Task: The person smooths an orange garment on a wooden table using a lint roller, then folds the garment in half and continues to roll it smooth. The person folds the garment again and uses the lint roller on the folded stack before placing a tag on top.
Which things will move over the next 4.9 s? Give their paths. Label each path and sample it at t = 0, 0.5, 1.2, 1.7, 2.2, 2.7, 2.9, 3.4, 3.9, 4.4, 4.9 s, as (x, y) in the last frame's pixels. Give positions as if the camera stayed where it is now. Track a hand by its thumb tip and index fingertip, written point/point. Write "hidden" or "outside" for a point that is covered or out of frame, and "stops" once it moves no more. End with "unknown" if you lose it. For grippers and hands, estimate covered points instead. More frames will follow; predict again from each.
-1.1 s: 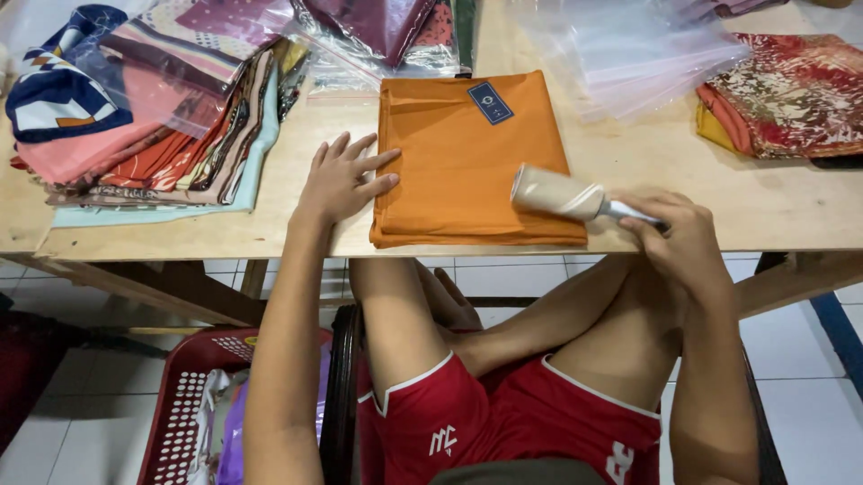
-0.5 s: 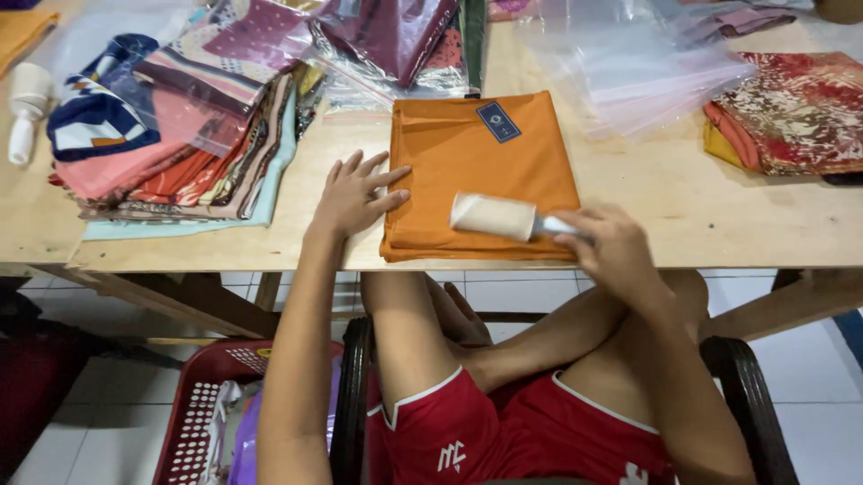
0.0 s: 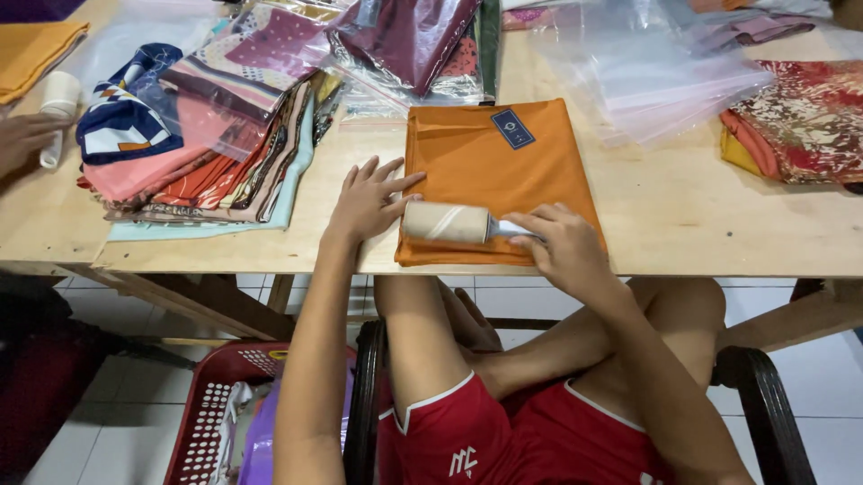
lint roller: (473, 225) (508, 164) (443, 106) (501, 137) (522, 209) (532, 101) (548, 174) (573, 99) (599, 186) (595, 130) (600, 115)
left hand: (421, 200)/(422, 177) (514, 286)/(524, 256) (489, 276)/(504, 239) (478, 300)/(499, 248) (476, 306)/(503, 253) (474, 305)/(503, 255) (478, 302)/(504, 254) (480, 300)/(502, 253) (536, 301)/(540, 252) (540, 295)/(548, 255) (540, 299)/(550, 255)
right hand: (511, 248)/(503, 227) (544, 195)/(536, 173) (473, 120)/(470, 106) (542, 145)/(526, 132) (569, 200)/(542, 184) (560, 120)/(557, 106) (590, 179)/(565, 163) (595, 114)/(596, 104) (643, 188)/(623, 174) (630, 157)/(624, 140) (631, 135)/(627, 115)

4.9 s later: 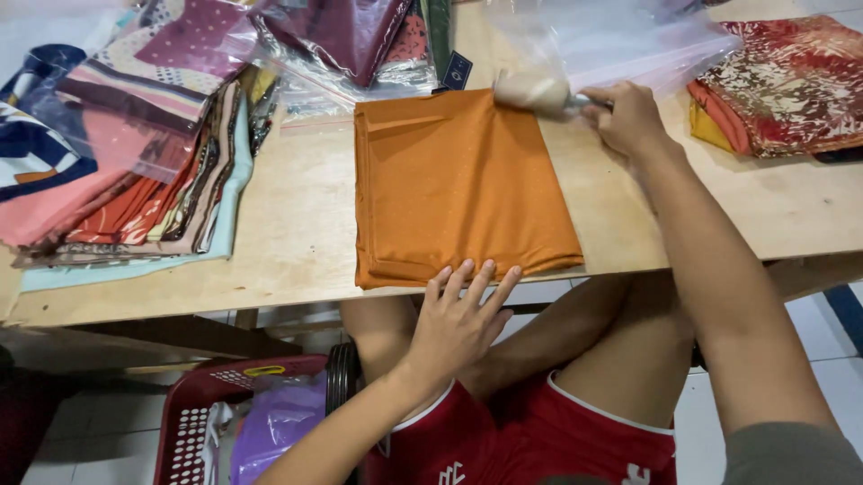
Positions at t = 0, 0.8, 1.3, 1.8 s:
lint roller: (556, 97) (578, 202) (571, 188) (486, 188)
left hand: (506, 309)/(512, 264) (485, 292)/(455, 247) (449, 293)/(415, 274) (426, 272)/(408, 226)
right hand: (589, 118)/(583, 96) (631, 225)/(619, 212) (572, 229)/(603, 217) (493, 223)/(521, 204)

